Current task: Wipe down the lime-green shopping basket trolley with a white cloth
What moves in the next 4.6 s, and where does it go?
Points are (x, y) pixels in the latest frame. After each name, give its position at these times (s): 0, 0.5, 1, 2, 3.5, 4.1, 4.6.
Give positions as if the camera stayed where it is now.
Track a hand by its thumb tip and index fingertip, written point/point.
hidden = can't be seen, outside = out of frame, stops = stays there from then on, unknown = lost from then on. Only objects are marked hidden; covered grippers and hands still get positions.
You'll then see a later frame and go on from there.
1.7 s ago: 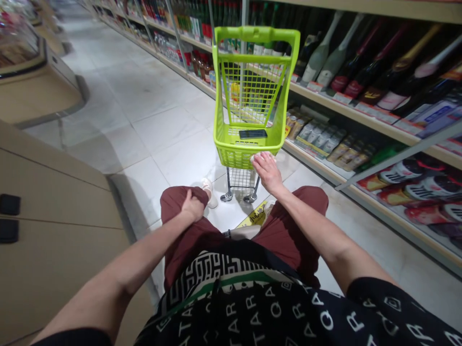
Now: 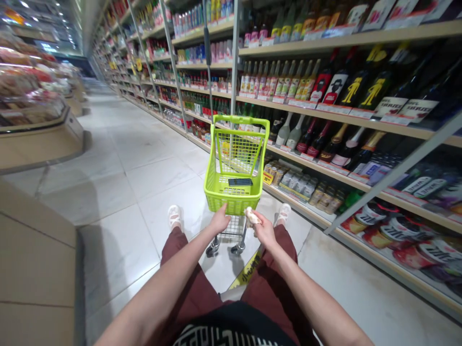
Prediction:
white cloth: (245, 213) (230, 214) (223, 203) (224, 202) (209, 200) (227, 207) (241, 210)
left hand: (230, 215)/(230, 204) (230, 222)/(231, 218) (208, 216)/(209, 205) (205, 227)/(206, 216) (271, 319)/(281, 307) (211, 227)/(215, 211) (216, 228)/(220, 211)

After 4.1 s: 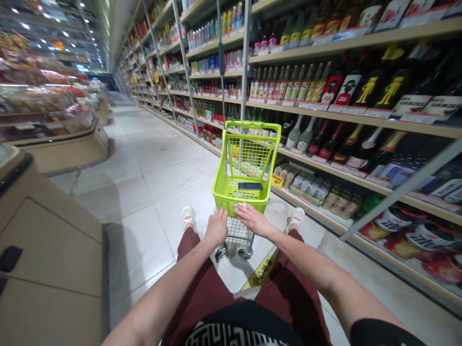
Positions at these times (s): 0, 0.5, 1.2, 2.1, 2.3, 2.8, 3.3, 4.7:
white cloth: (240, 208) (253, 211) (238, 201) (236, 206) (232, 196) (242, 189) (247, 200) (235, 196)
left hand: (225, 227)/(228, 211) (230, 228)/(233, 212) (224, 204)/(226, 194) (231, 203)/(232, 195) (237, 196)/(241, 193) (242, 192)/(241, 187) (243, 193)/(247, 193) (233, 203)/(237, 195)
right hand: (242, 221)/(234, 218) (256, 223)/(247, 219) (240, 214)/(231, 206) (244, 205)/(241, 191) (238, 203)/(234, 191) (256, 207)/(252, 193) (253, 210)/(249, 195) (260, 201)/(256, 196)

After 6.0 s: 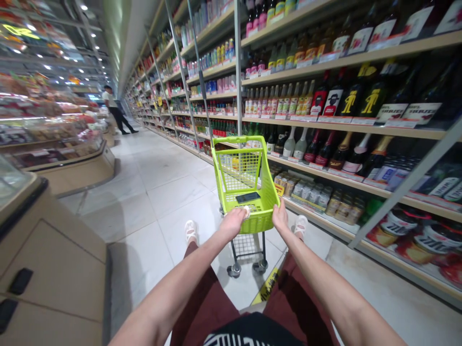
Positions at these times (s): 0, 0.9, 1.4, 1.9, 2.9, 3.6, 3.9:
lime-green shopping trolley: (246, 192) (241, 190) (242, 192) (242, 187) (239, 180) stops
white cloth: (245, 211) (257, 214) (254, 202) (235, 184) (233, 179) (234, 178) (221, 174)
left hand: (245, 218)/(247, 214) (256, 218)/(259, 216) (254, 206)/(254, 202) (234, 187)/(235, 186) (231, 182)/(234, 178) (232, 181)/(234, 179) (220, 176)/(221, 174)
right hand: (277, 205)/(281, 197) (264, 213)/(259, 214) (272, 205)/(270, 209) (280, 207)/(273, 201) (259, 199)/(257, 186) stops

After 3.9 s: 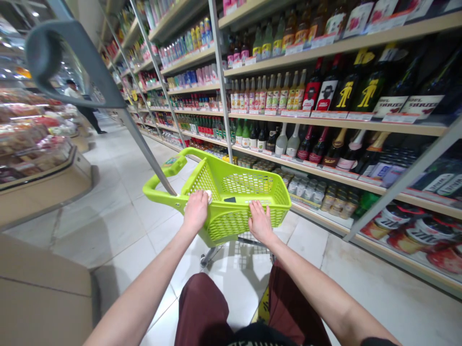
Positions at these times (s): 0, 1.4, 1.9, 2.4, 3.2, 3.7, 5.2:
lime-green shopping trolley: (226, 200) (225, 201) (224, 200) (225, 199) (224, 201) (225, 199) (217, 215)
white cloth: (208, 196) (255, 197) (288, 202) (274, 201) (277, 196) (258, 196) (122, 132)
left hand: (207, 200)/(208, 196) (208, 205)/(207, 195) (209, 207)/(208, 194) (210, 208)/(209, 193) (212, 209)/(211, 195) (212, 210)/(211, 195) (163, 210)/(156, 191)
right hand: (252, 219)/(249, 204) (256, 209)/(249, 202) (289, 210)/(283, 202) (278, 209)/(271, 204) (281, 203)/(276, 193) (265, 206)/(256, 198) (138, 158)/(117, 157)

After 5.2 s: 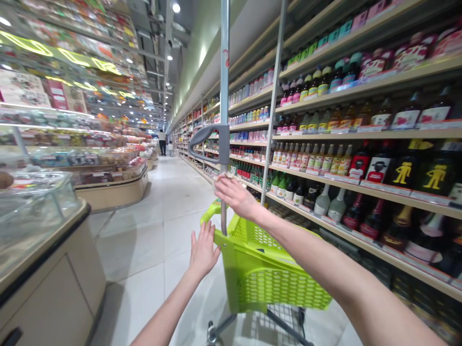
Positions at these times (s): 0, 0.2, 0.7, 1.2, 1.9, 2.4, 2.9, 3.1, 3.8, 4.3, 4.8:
lime-green shopping trolley: (263, 269) (261, 260) (269, 262) (267, 254) (265, 252) (264, 251) (264, 252) (262, 252) (264, 253) stops
white cloth: (222, 179) (218, 216) (222, 227) (223, 241) (235, 270) (238, 263) (231, 253) (241, 273) (257, 260) (274, 279) (292, 288)
left hand: (215, 244)/(215, 225) (213, 248)/(214, 228) (205, 249)/(208, 228) (206, 259)/(206, 237) (214, 279)/(216, 256) (220, 282)/(221, 259) (219, 287)/(220, 264) (219, 296)/(222, 270) (239, 292)/(242, 267) (255, 303)/(261, 276) (273, 307)/(279, 282)
right hand: (225, 198)/(213, 195) (223, 230)/(214, 228) (218, 243)/(209, 238) (222, 257)/(213, 254) (230, 288)/(224, 282) (229, 281)/(223, 275) (229, 271)/(221, 264) (232, 291)/(226, 284) (263, 278)/(254, 269) (276, 295)/(266, 285) (295, 303)/(284, 292)

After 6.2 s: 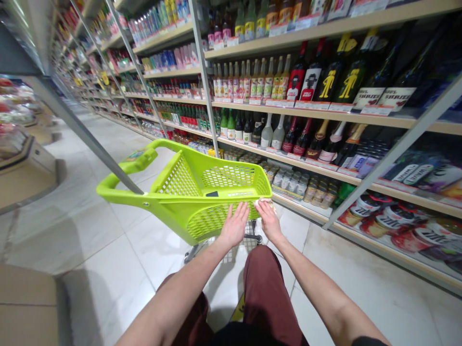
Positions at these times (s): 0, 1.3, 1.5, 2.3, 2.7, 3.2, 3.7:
lime-green shopping trolley: (202, 196) (200, 197) (199, 196) (197, 196) (196, 197) (186, 198) (186, 198)
white cloth: (261, 204) (233, 213) (224, 195) (214, 217) (190, 205) (168, 228) (158, 226)
left hand: (243, 225)/(250, 209) (215, 229)/(222, 212) (210, 224)/(215, 206) (187, 235)/(194, 215) (173, 233)/(178, 212) (177, 230)/(182, 224) (161, 243)/(168, 232)
right hand: (264, 214)/(256, 205) (236, 223)/(226, 217) (232, 207)/(222, 198) (211, 229)/(199, 225) (191, 219)/(178, 215) (179, 222)/(163, 214) (170, 233)/(153, 225)

